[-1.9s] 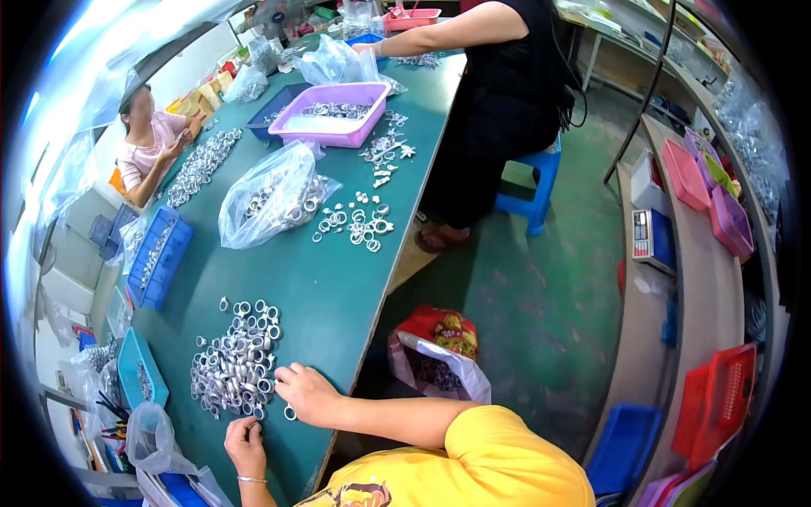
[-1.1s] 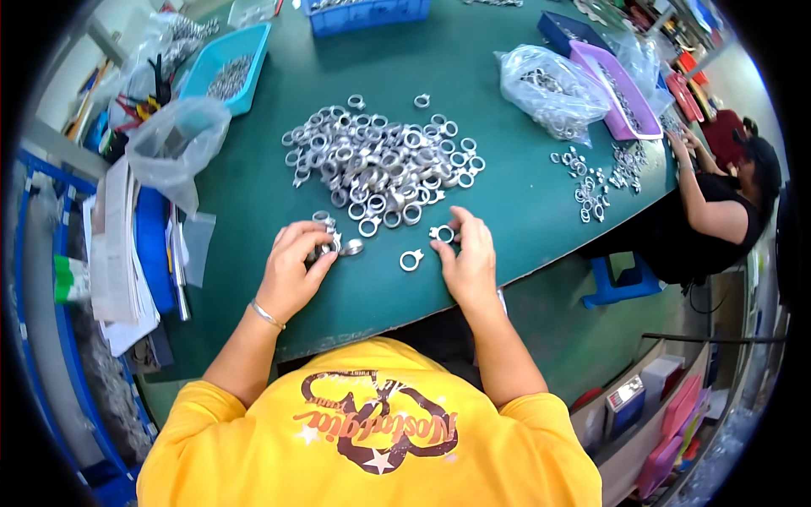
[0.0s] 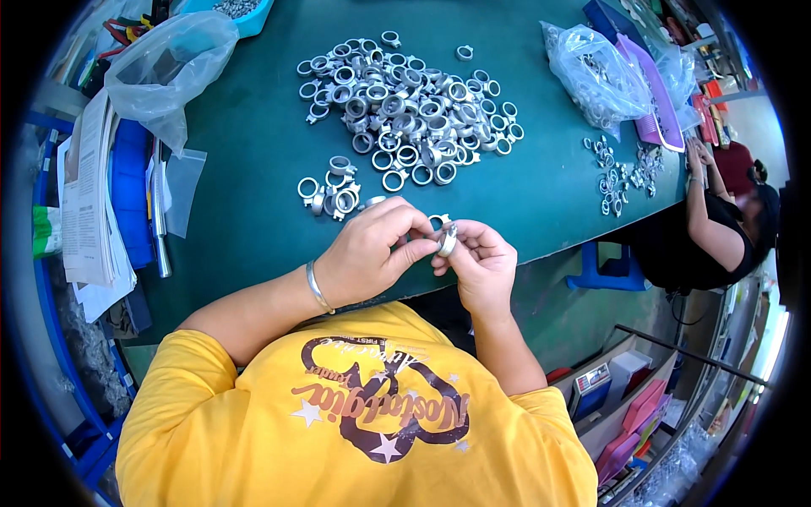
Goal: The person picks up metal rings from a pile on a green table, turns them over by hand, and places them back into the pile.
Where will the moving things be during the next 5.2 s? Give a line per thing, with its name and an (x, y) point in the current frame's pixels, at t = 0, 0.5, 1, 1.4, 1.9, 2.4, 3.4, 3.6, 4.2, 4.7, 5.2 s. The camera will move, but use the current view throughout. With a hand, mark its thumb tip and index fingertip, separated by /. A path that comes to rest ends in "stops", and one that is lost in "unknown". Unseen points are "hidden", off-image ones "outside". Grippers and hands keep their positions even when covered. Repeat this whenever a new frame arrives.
silver metal ring: (447, 241) (440, 245) (437, 255) (438, 256) (431, 254) (576, 122) hidden hidden hidden hidden hidden
silver metal ring: (437, 223) (437, 223) (437, 223) (437, 223) (437, 223) (437, 223) (412, 244) (409, 242) (404, 243) (422, 251) (416, 255)
left hand: (426, 247)/(424, 235) (434, 268)/(428, 257) (429, 254)/(431, 258) (428, 255)/(433, 261) (421, 263)/(418, 263) (403, 244)/(408, 228) (395, 239)/(398, 236) (406, 253)/(405, 245) (398, 246)/(406, 232) (380, 234)/(382, 225) (408, 270)/(406, 251)
right hand: (449, 237)/(445, 223) (438, 246)/(438, 234) (435, 247)/(431, 243) (433, 249)/(432, 244) (428, 252)/(432, 247) (575, 131)/(573, 116) (415, 240)/(414, 232) (413, 244)/(415, 232) (414, 253)/(422, 233) (427, 247)/(416, 232) (420, 249)/(412, 234)

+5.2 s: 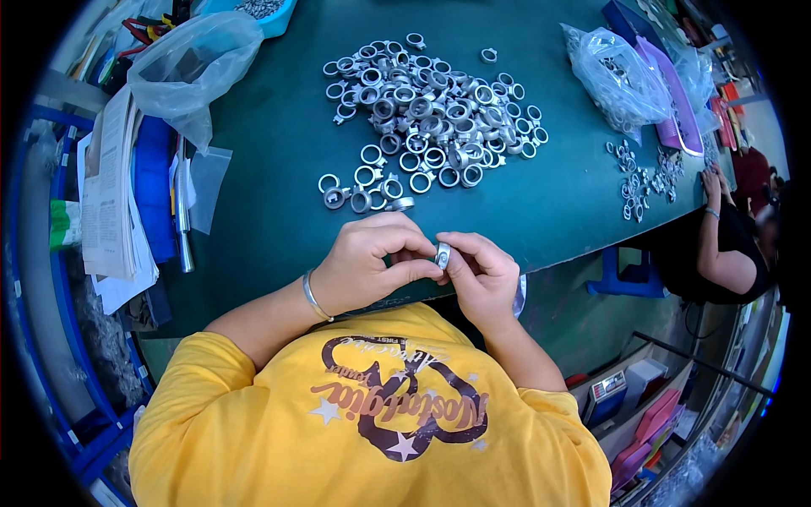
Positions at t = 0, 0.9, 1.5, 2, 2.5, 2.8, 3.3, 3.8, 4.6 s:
silver metal ring: (442, 256) (433, 248) (434, 249) (433, 251) (434, 253) (497, 200) hidden hidden hidden
silver metal ring: hidden hidden hidden hidden hidden hidden hidden (467, 207) (440, 240)
left hand: (433, 271)/(432, 251) (423, 245)/(426, 233) (423, 245)/(429, 238) (424, 248)/(432, 241) (424, 249)/(428, 242) (415, 257)/(416, 250) (386, 226)/(391, 189) (409, 233)/(408, 211) (430, 257)/(427, 248)
right hand: (445, 250)/(437, 235) (431, 262)/(434, 249) (429, 265)/(435, 254) (429, 263)/(440, 254) (431, 267)/(439, 256) (501, 205)/(493, 189) (493, 167)/(494, 155) (471, 202)/(479, 189) (467, 220)/(454, 208)

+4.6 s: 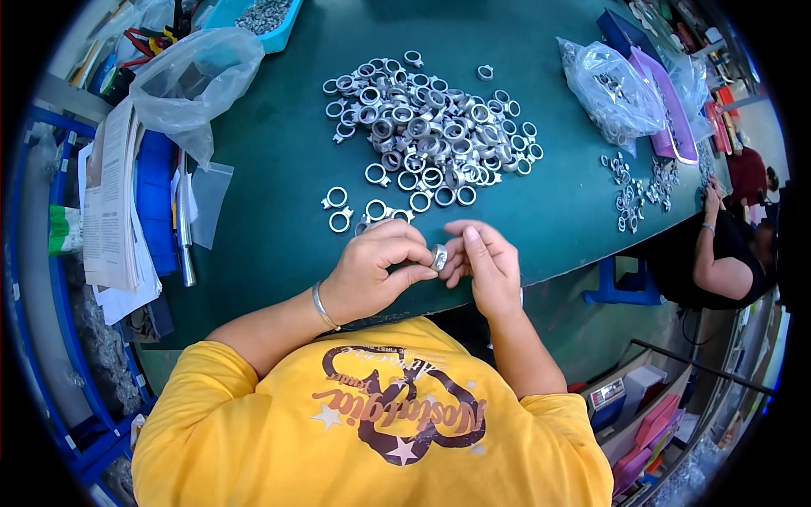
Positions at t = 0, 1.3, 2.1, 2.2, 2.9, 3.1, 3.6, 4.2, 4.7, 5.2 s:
silver metal ring: hidden (437, 221) (409, 231) (411, 234) (418, 251) (417, 249) (426, 247) (436, 246) stops
silver metal ring: hidden hidden (445, 199) (445, 199) (445, 199) (445, 199) (433, 184) (390, 231) (397, 237) (401, 246)
left hand: (428, 274)/(426, 265) (389, 231)/(386, 225) (401, 251)/(398, 239) (403, 253)/(400, 241) (398, 254)/(405, 250) (398, 255)/(403, 248) (389, 230)/(390, 222) (383, 237)/(386, 224) (389, 252)/(387, 239) (378, 244)/(380, 239)
right hand: (464, 237)/(452, 226) (432, 221)/(431, 210) (411, 244)/(416, 238) (411, 245)/(415, 238) (426, 260)/(414, 234) (427, 263)/(417, 228) (448, 192)/(444, 186) (397, 239)/(409, 221) (399, 244)/(399, 240) (419, 251)/(408, 227)

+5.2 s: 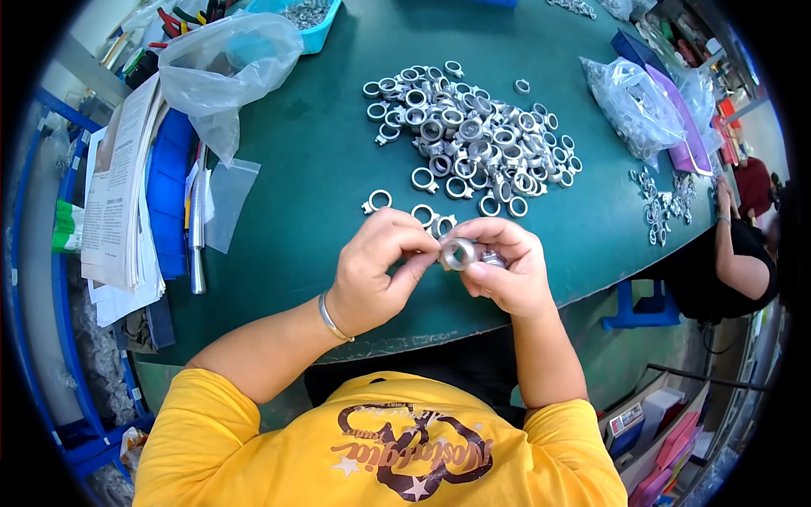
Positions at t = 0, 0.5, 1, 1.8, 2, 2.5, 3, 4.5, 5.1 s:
silver metal ring: (457, 253) (461, 236) (464, 219) (456, 213) (452, 210) hidden hidden hidden hidden
silver metal ring: (423, 179) (428, 182) (421, 200) (422, 209) (423, 210) hidden hidden hidden hidden
left hand: (429, 253)/(434, 246) (394, 200)/(385, 183) (418, 213)/(412, 208) (421, 229)/(418, 219) (420, 230)/(415, 220) (412, 229)/(407, 220) (404, 223)/(405, 219) (444, 277)/(450, 275) (428, 245)/(426, 239)
right hand: (479, 259)/(464, 233) (431, 194)/(433, 185) (431, 216)/(429, 208) (428, 224)/(426, 187) (439, 219)/(429, 190) (614, 256)/(598, 260) (558, 321)/(559, 319) (479, 275)/(470, 250) (506, 224)/(513, 213)

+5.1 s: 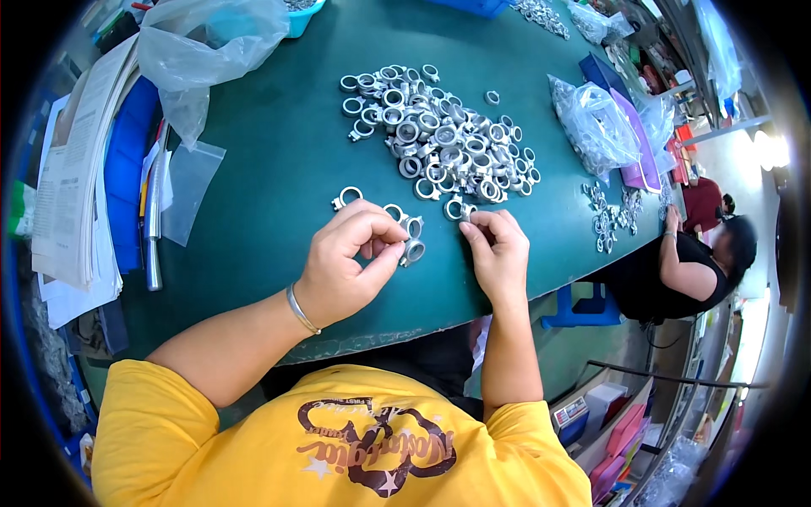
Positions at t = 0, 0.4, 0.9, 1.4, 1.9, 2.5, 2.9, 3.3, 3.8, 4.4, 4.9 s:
silver metal ring: (456, 209) (432, 247) (428, 257) (477, 263) hidden hidden hidden (457, 266) hidden hidden hidden
silver metal ring: hidden (452, 209) (452, 209) (452, 209) (434, 222) (430, 248) (430, 256) (432, 254) hidden hidden hidden
silver metal ring: hidden hidden hidden hidden hidden hidden hidden hidden (450, 198) (418, 229) (422, 241)
left hand: (396, 245)/(396, 240) (414, 262)/(415, 248) (412, 268)/(415, 258) (397, 246)/(392, 235) (404, 243)/(403, 236) (415, 262)/(414, 253) (414, 269)/(415, 260) (408, 256)/(408, 247) (389, 225)/(389, 216) (409, 249)/(406, 238) (408, 258)/(412, 248)
right hand: (464, 226)/(471, 217) (424, 265)/(430, 256) (447, 249)/(438, 227) (498, 265)/(484, 229) (438, 236)/(439, 229) (426, 254)/(429, 242) (460, 245)/(425, 236) (431, 271)/(439, 234) (448, 209)/(447, 200) (420, 238)/(424, 224) (407, 260)/(414, 221)

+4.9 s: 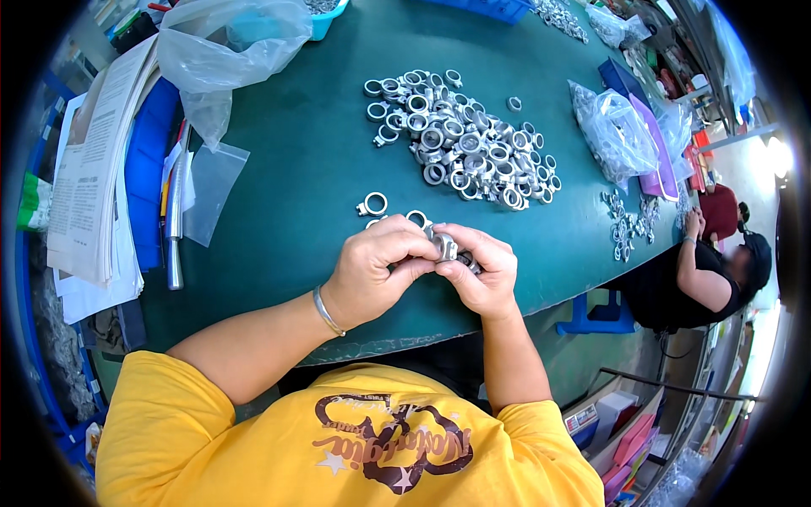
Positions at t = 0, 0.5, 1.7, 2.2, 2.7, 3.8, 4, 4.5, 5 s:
silver metal ring: (445, 247) (442, 249) (433, 248) (593, 148) hidden hidden hidden hidden hidden
silver metal ring: (435, 259) (435, 259) (435, 259) (435, 259) (435, 259) (448, 277) (455, 276) (451, 286) (486, 276)
left hand: (431, 263)/(435, 253) (430, 264)/(435, 256) (423, 258)/(424, 242) (411, 238)/(410, 214) (381, 197)/(382, 184) (439, 293)/(436, 274) (444, 301)/(441, 282) (436, 295)/(440, 290) (408, 239)/(405, 224)
right hand: (430, 265)/(438, 227) (430, 265)/(438, 226) (438, 252)/(436, 234) (604, 153)/(586, 153) (520, 321)/(520, 332) (440, 286)/(456, 281) (451, 282)/(455, 279) (469, 274)/(462, 263) (487, 278)/(491, 246)

